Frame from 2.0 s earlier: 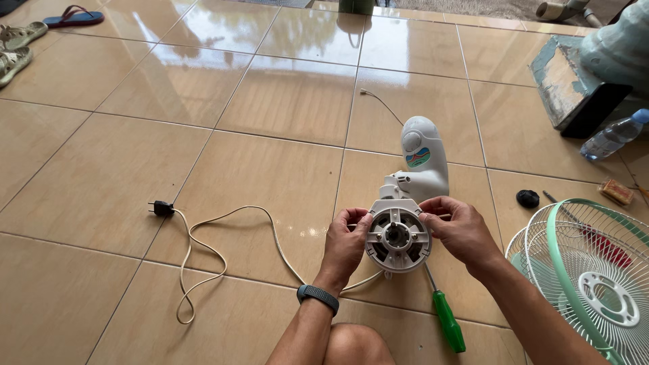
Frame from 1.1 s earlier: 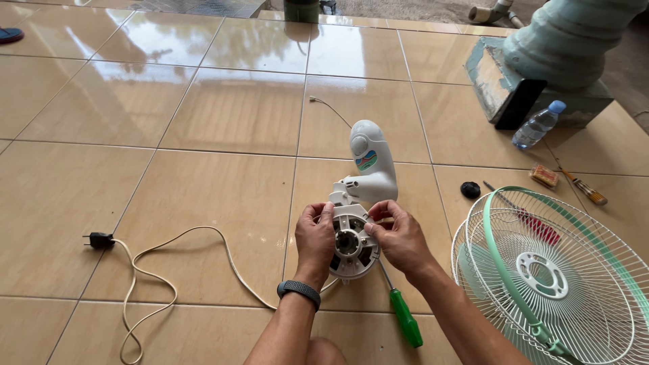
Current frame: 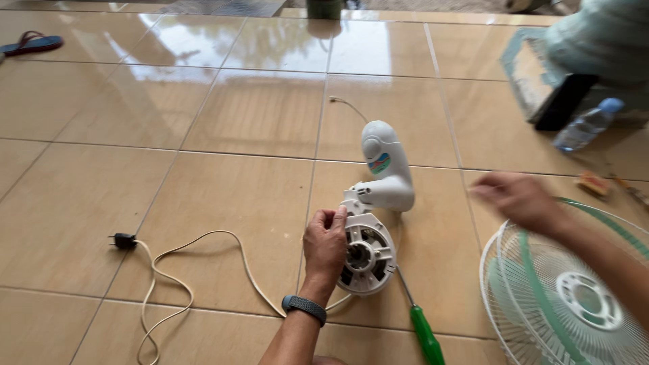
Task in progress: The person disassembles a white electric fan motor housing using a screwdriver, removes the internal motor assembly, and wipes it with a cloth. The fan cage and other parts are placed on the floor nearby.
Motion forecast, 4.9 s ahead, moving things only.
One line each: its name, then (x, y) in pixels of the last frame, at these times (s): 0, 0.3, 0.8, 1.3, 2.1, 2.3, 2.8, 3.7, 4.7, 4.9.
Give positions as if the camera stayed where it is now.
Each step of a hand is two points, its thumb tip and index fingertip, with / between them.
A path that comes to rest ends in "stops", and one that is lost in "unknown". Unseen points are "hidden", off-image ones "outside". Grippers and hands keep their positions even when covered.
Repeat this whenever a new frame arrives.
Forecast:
white round fan motor housing: (361, 253) (356, 254) (338, 256) (358, 250) (358, 250) (358, 250) (358, 250) (358, 250) (358, 250) (364, 244)
red-handled screwdriver: hidden hidden hidden hidden (432, 302) (439, 292) (442, 317) (420, 323) (434, 331) (426, 326)
left hand: (342, 207)/(342, 218) (328, 200)/(337, 218) (299, 198)/(312, 215) (277, 187)/(283, 188) (435, 319)/(434, 306) (431, 312)/(433, 300) (440, 327)/(442, 324) (450, 316)/(431, 334) (395, 295)/(344, 217) (392, 294)/(351, 212)
right hand: (476, 196)/(477, 191) (512, 195)/(523, 201) unknown

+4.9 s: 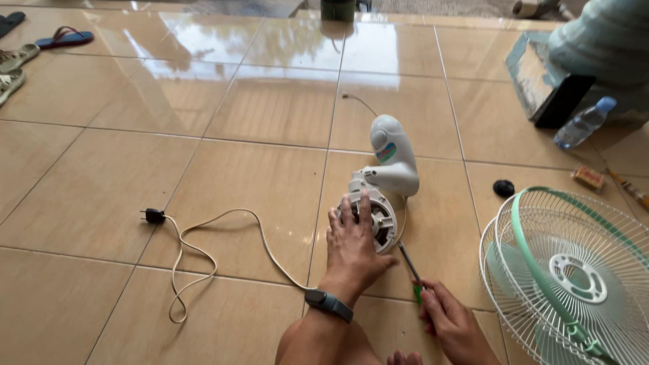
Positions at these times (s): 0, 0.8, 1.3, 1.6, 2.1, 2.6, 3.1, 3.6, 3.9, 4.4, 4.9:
white round fan motor housing: (371, 219) (373, 220) (373, 222) (377, 224) (374, 221) (376, 229) (382, 234) (379, 238) stops
red-handled screwdriver: (425, 293) (433, 282) (451, 273) (449, 258) (446, 243) (447, 217) (423, 219) (421, 251) (415, 252) (423, 268) (431, 265)
left hand: (396, 262)/(361, 188) (391, 259)/(367, 182) (388, 254)/(334, 175) (393, 259)/(344, 193) (398, 262)/(340, 191) (396, 234)/(347, 193) (386, 198)/(381, 199) (390, 200)/(380, 208) (388, 200)/(379, 208) (388, 201)/(379, 209) (395, 207)/(377, 210)
right hand: (425, 297)/(415, 286) (427, 284)/(428, 279) (440, 277)/(437, 255) (446, 264)/(441, 251) (440, 250)/(454, 250) (423, 215)/(432, 224) (394, 221)/(409, 217) (414, 256)/(410, 218) (406, 255)/(398, 217) (404, 249)/(398, 220) (408, 244)/(397, 218)

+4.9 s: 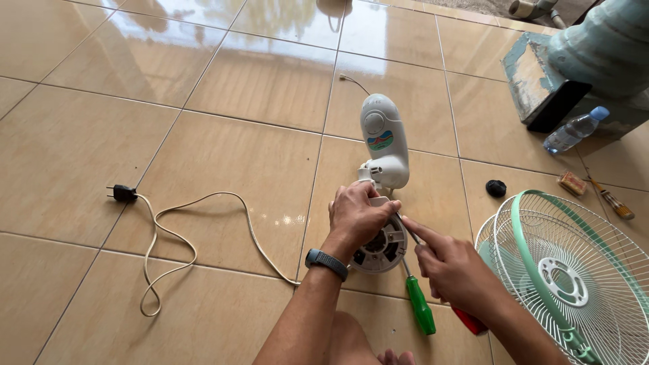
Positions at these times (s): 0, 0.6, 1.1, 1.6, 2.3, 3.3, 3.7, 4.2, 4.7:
red-handled screwdriver: (436, 269) (433, 274) (439, 273) (435, 268) (440, 268) (453, 270) (456, 272) (457, 269) (469, 246)
left hand: (399, 205)/(378, 206) (392, 199)/(377, 204) (395, 206)/(379, 208) (389, 213)/(379, 206) (390, 211)/(378, 207) (392, 219)/(379, 214) stops
right hand: (414, 246)/(401, 216) (421, 247)/(407, 226) (424, 244)/(409, 225) (421, 257)/(409, 220) (420, 245)/(406, 218) (431, 243)/(412, 227) (435, 246)/(413, 228) (435, 242)/(416, 225) (438, 233)/(416, 220)

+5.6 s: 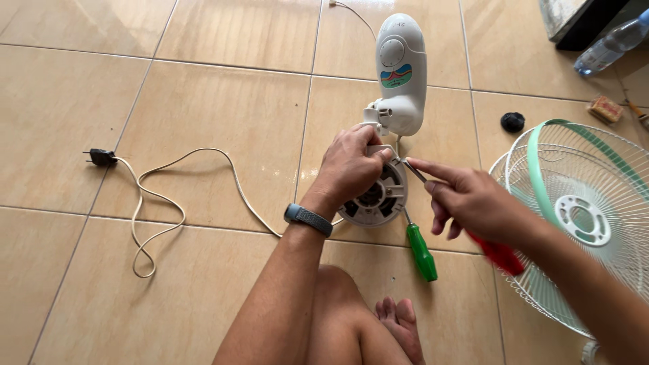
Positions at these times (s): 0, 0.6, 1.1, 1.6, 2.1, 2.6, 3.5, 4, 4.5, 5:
red-handled screwdriver: (458, 214) (440, 223) (454, 219) (453, 203) (445, 223) (445, 220) (457, 218) (464, 213) (447, 230) (451, 238)
left hand: (388, 152)/(377, 152) (389, 148)/(378, 151) (390, 154)/(380, 152) (391, 149)/(385, 153) (397, 143)/(377, 152) (398, 143)/(377, 153) (403, 150)/(377, 158) stops
right hand: (422, 183)/(408, 161) (421, 189)/(407, 166) (423, 185)/(407, 168) (419, 178)/(404, 161) (418, 190)/(405, 169) (416, 183)/(406, 162) (423, 189)/(403, 167) (429, 187)/(406, 166) (424, 193)/(407, 168) (431, 199)/(422, 170)

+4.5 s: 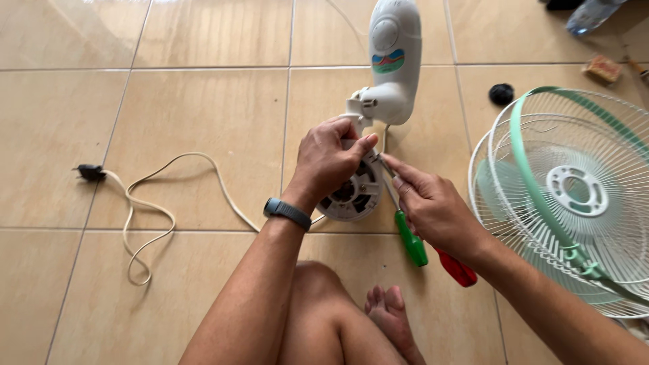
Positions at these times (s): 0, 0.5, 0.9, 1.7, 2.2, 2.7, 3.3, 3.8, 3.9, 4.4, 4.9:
white fan base with sticker: (393, 61) (393, 61) (393, 61) (393, 61) (393, 61) (406, 67) (416, 68) (395, 62) (375, 57) (340, 54) (328, 54)
red-handled screwdriver: (423, 217) (428, 225) (430, 211) (446, 195) (448, 194) (456, 189) (449, 167) (448, 180) (440, 188) (442, 174) (402, 192)
left hand: (375, 138)/(353, 149) (376, 138)/(355, 150) (379, 142)/(355, 152) (380, 144)/(356, 154) (382, 148)/(359, 156) (384, 156)/(363, 161) (387, 163)/(366, 167) (379, 152)/(362, 156) (374, 146)/(358, 155) (363, 130)/(348, 148) (355, 128)/(342, 144)
right hand: (395, 181)/(379, 157) (405, 186)/(395, 158) (397, 183)/(384, 157) (401, 175)/(384, 159) (405, 181)/(380, 161) (428, 184)/(382, 165) (400, 185)/(405, 186) (404, 178)/(403, 184) (404, 178)/(403, 180) (390, 159)/(392, 167) (375, 174)/(384, 159)

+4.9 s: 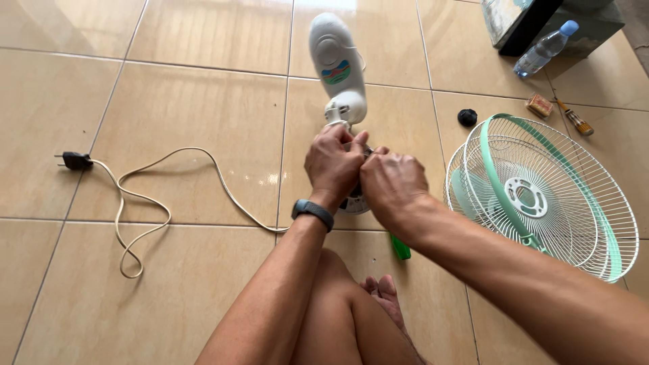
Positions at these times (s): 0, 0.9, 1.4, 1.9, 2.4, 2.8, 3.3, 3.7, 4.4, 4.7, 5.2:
white round fan motor housing: (351, 178) (345, 171) (347, 173) (345, 173) (342, 170) (343, 171) (343, 171) (344, 171) (357, 158) (353, 163) (359, 164)
white fan base with sticker: (338, 70) (313, 74) (311, 75) (311, 70) (308, 74) (308, 74) (307, 76) (304, 75) (271, 91) (271, 86) (252, 110)
red-handled screwdriver: (401, 194) (395, 201) (397, 189) (391, 181) (397, 198) (394, 188) (390, 183) (388, 181) (401, 188) (391, 215) (403, 197)
left hand: (364, 135)/(350, 149) (351, 129)/(336, 142) (351, 131)/(335, 143) (350, 133)/(337, 147) (345, 126)/(330, 144) (343, 126)/(331, 144) (344, 126)/(331, 142) (342, 127)/(330, 147) (323, 131)/(318, 137) (347, 122)/(344, 117) (350, 129)/(347, 131)
right hand: (378, 176)/(385, 164) (371, 167)/(371, 144) (371, 159)/(365, 142) (367, 163)/(371, 161) (371, 169)/(365, 144) (370, 162)/(361, 137) (373, 164)/(361, 132) (368, 163)/(362, 133) (378, 157)/(386, 140) (373, 164)/(368, 177) (381, 158)/(384, 166)

